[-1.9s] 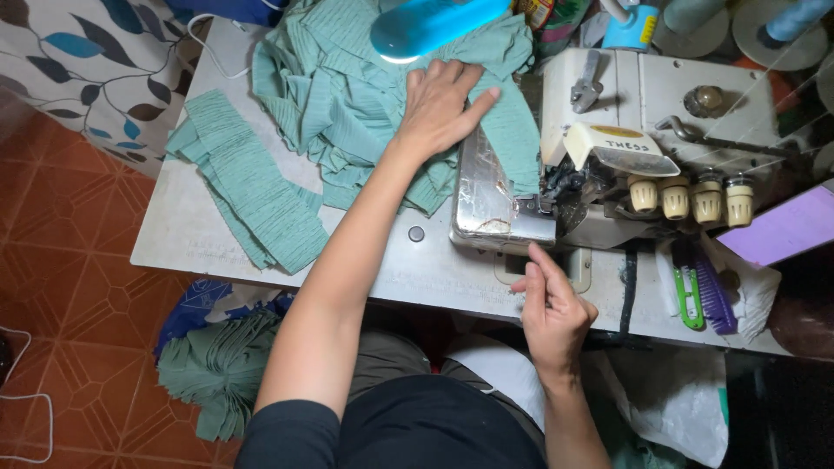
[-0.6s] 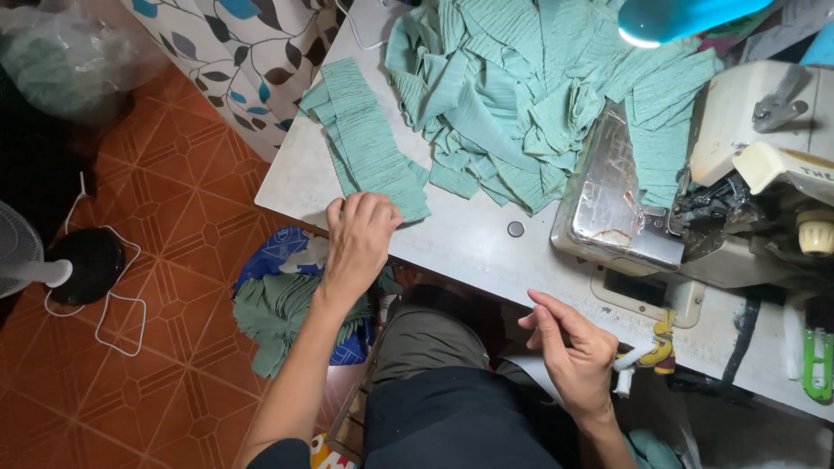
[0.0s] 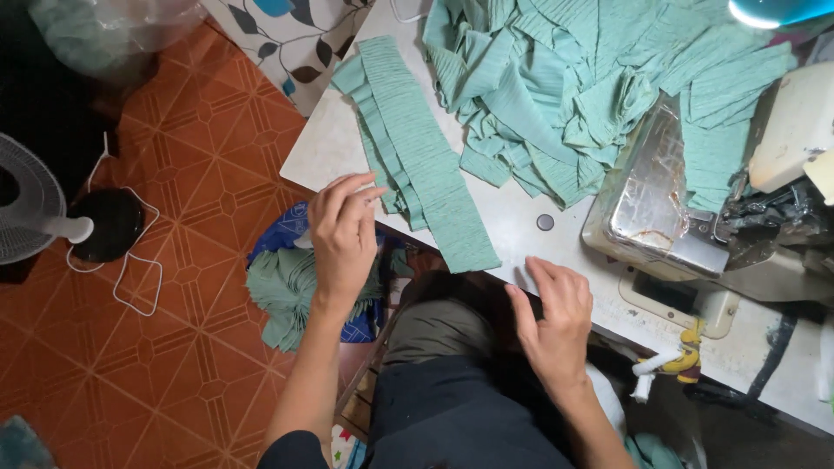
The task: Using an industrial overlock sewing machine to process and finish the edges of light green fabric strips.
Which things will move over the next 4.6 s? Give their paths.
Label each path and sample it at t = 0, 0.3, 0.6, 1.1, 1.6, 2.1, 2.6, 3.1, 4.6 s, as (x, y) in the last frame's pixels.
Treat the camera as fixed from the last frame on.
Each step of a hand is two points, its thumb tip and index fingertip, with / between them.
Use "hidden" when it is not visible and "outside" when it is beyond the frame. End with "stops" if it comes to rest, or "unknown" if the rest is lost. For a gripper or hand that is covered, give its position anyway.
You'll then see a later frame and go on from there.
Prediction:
light green fabric strip: (424, 154) (418, 151) (472, 189) (521, 232) (523, 241) (637, 298) (671, 307) (689, 307) (716, 223)
left hand: (368, 197)/(383, 194) (388, 217)/(402, 209) (400, 230)/(414, 227) (448, 199)/(451, 183) (435, 123)/(433, 122) (673, 281)/(693, 280) (669, 253)/(698, 248) (672, 269)/(716, 231) (688, 309)/(705, 283)
right hand: (513, 285)/(528, 261) (478, 247)/(488, 252) (565, 294)/(582, 269) (616, 352)/(626, 327) (603, 371)/(609, 349) (574, 328)/(586, 302) (585, 351)/(583, 335) (608, 347)/(605, 329) (637, 332)/(680, 312)

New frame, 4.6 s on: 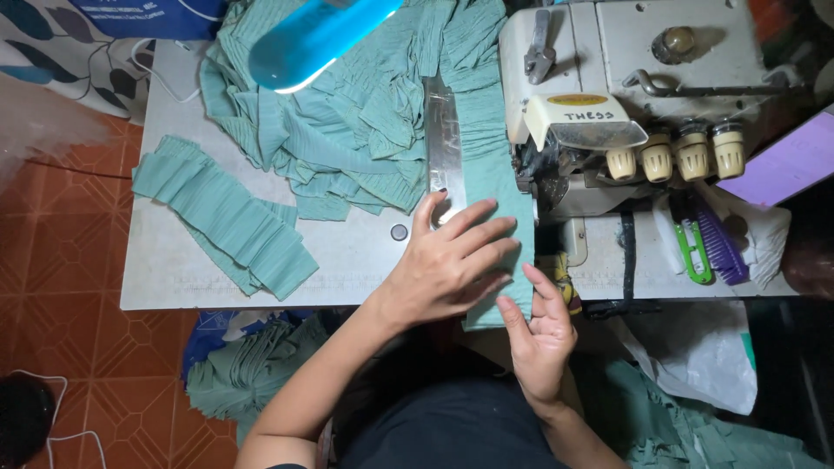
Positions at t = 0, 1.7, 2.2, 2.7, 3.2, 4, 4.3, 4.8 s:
light green fabric strip: (495, 189) (461, 98) (467, 109) stops
light green fabric strip: (224, 215) (224, 215) (224, 215) (224, 215) (202, 220) (476, 266) (494, 274) (507, 267)
left hand: (511, 272)/(513, 243) (436, 63)/(438, 46) (305, 215)/(308, 207) (297, 288)/(276, 273) (187, 248)/(195, 245) (489, 197)/(483, 192) (487, 214)/(501, 197) (492, 237)/(509, 190)
right hand: (502, 301)/(527, 266) outside outside (688, 248)/(702, 267) (492, 270)/(484, 271) (452, 297)/(450, 285) (481, 307)/(478, 289) (491, 304)/(491, 277)

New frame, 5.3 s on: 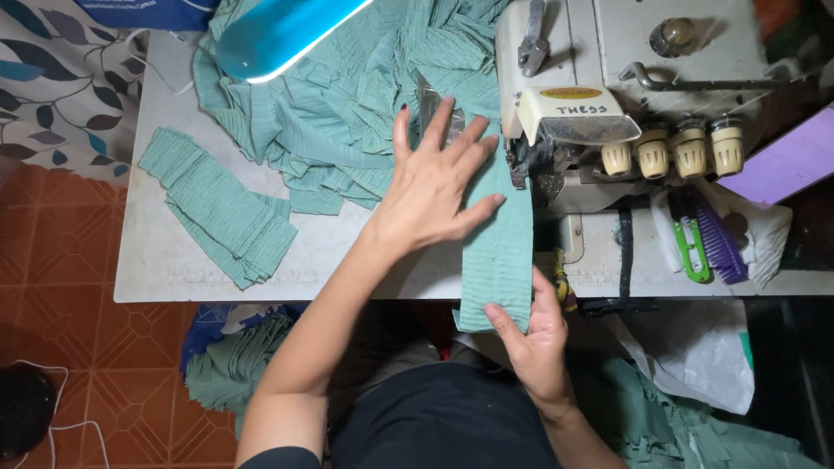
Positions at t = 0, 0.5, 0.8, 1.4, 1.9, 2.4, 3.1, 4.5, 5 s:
light green fabric strip: (498, 254) (490, 211) (486, 189) (482, 160) (483, 148) (474, 95) (458, 91) stops
light green fabric strip: (215, 205) (215, 205) (215, 205) (215, 205) (215, 205) (215, 205) (215, 205) (248, 211) (386, 259)
left hand: (500, 196)/(493, 137) (486, 113)/(461, 74) (438, 59)/(414, 49) (498, 252)/(492, 206) (504, 206)/(483, 141) (497, 143)/(467, 77) (237, 246)/(213, 241) (286, 283)/(279, 275) (427, 427)/(418, 416)
right hand: (490, 306)/(519, 264) (483, 312)/(510, 270) (486, 305)/(511, 264) (501, 267)/(520, 229) (506, 237)/(510, 212) (509, 230)/(518, 206) (464, 281)/(458, 262) (344, 230)/(324, 242) (329, 146)/(308, 135)

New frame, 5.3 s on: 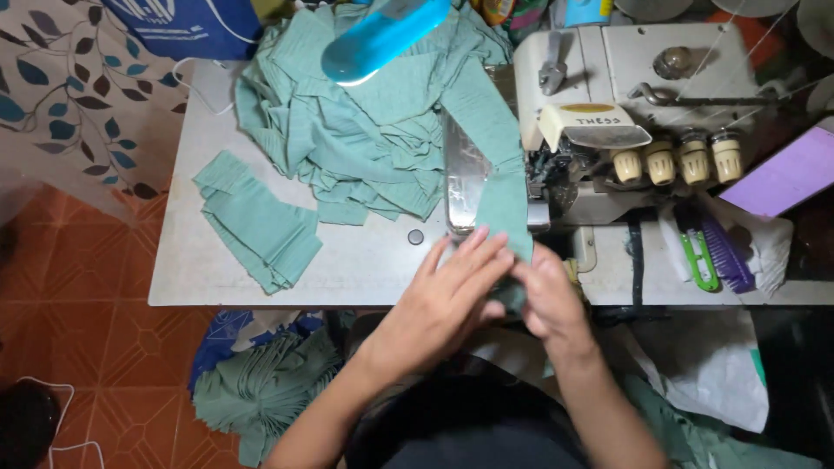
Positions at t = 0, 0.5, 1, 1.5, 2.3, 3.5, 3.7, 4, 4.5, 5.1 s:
light green fabric strip: (506, 228) (514, 278) (518, 277) (514, 244) (510, 213) (501, 147) (496, 130) (475, 115) (488, 131) (488, 131)
left hand: (501, 308)/(508, 265) (517, 264)/(524, 225) (516, 241)/(524, 200) (521, 196)/(508, 131) (492, 119)/(479, 100) (519, 192)/(508, 135) (513, 149)/(497, 97) (428, 100)/(441, 82) (256, 239)/(240, 235) (304, 267)/(288, 255)
right hand: (496, 255)/(482, 239) (502, 307)/(492, 290) (504, 307)/(496, 285) (500, 320)/(493, 304) (507, 311)/(545, 268) (542, 229)/(536, 213) (546, 242)/(546, 222) (535, 271)/(534, 251) (471, 283)/(466, 267) (473, 292)/(467, 278)

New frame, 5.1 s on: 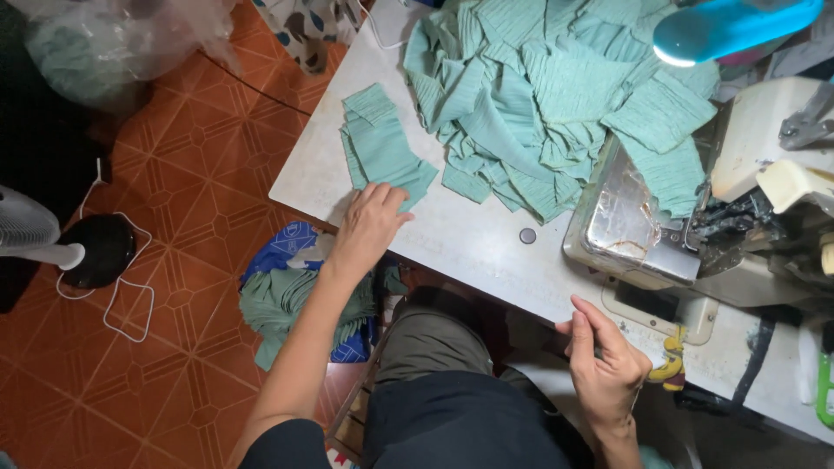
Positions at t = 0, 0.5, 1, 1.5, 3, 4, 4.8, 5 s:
light green fabric strip: (384, 146) (394, 145) (604, 354) (644, 287) (638, 286) (664, 240) (667, 207) (672, 181)
left hand: (411, 222)/(404, 205) (382, 135)/(381, 146) (657, 327)/(655, 312) (643, 306)/(673, 280) (676, 233)/(679, 186) (659, 293)/(669, 267) (663, 248)/(677, 182) (667, 223)/(684, 153)
right hand: (580, 316)/(579, 300) (570, 301)/(572, 284) (614, 331)/(615, 284) (635, 277)/(627, 274) (607, 342)/(672, 321) (616, 334)/(654, 312) (654, 288)/(668, 263) (659, 283)/(676, 256)

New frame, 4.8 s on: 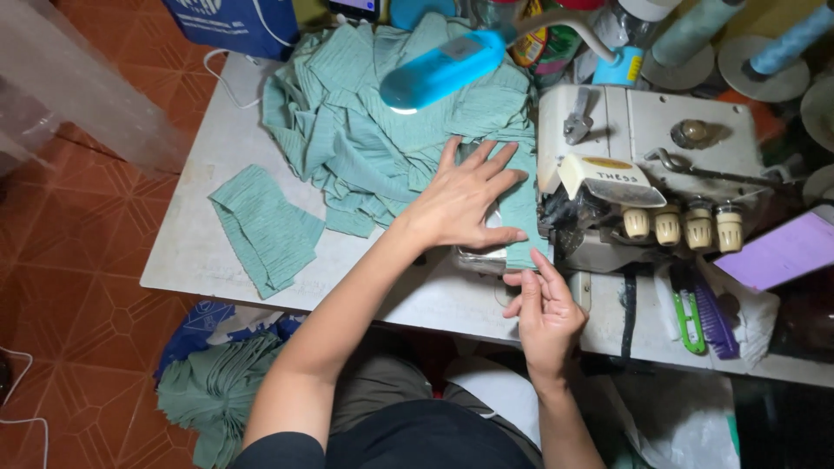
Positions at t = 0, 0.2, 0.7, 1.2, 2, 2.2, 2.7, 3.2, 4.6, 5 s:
light green fabric strip: (520, 202) (518, 178) (510, 148) (510, 166) stops
light green fabric strip: (268, 224) (268, 224) (268, 224) (268, 224) (274, 214) (275, 219) (271, 210) (242, 200) (511, 284) (519, 300)
left hand: (524, 239)/(521, 178) (523, 215)/(522, 153) (491, 118)/(494, 109) (285, 256)/(272, 243) (218, 162)/(213, 174) (217, 157)/(212, 165) (294, 240)/(284, 248) (195, 156)/(204, 165) (519, 308)/(525, 266) (533, 295)/(544, 256)
right hand: (528, 275)/(534, 250) (530, 270)/(537, 242) (511, 312)/(521, 280) (481, 322)/(478, 297) (464, 324)/(458, 303) (464, 328)/(458, 309) (471, 334)/(463, 315) (426, 306)/(410, 292) (513, 332)/(514, 307) (519, 332)/(523, 303)

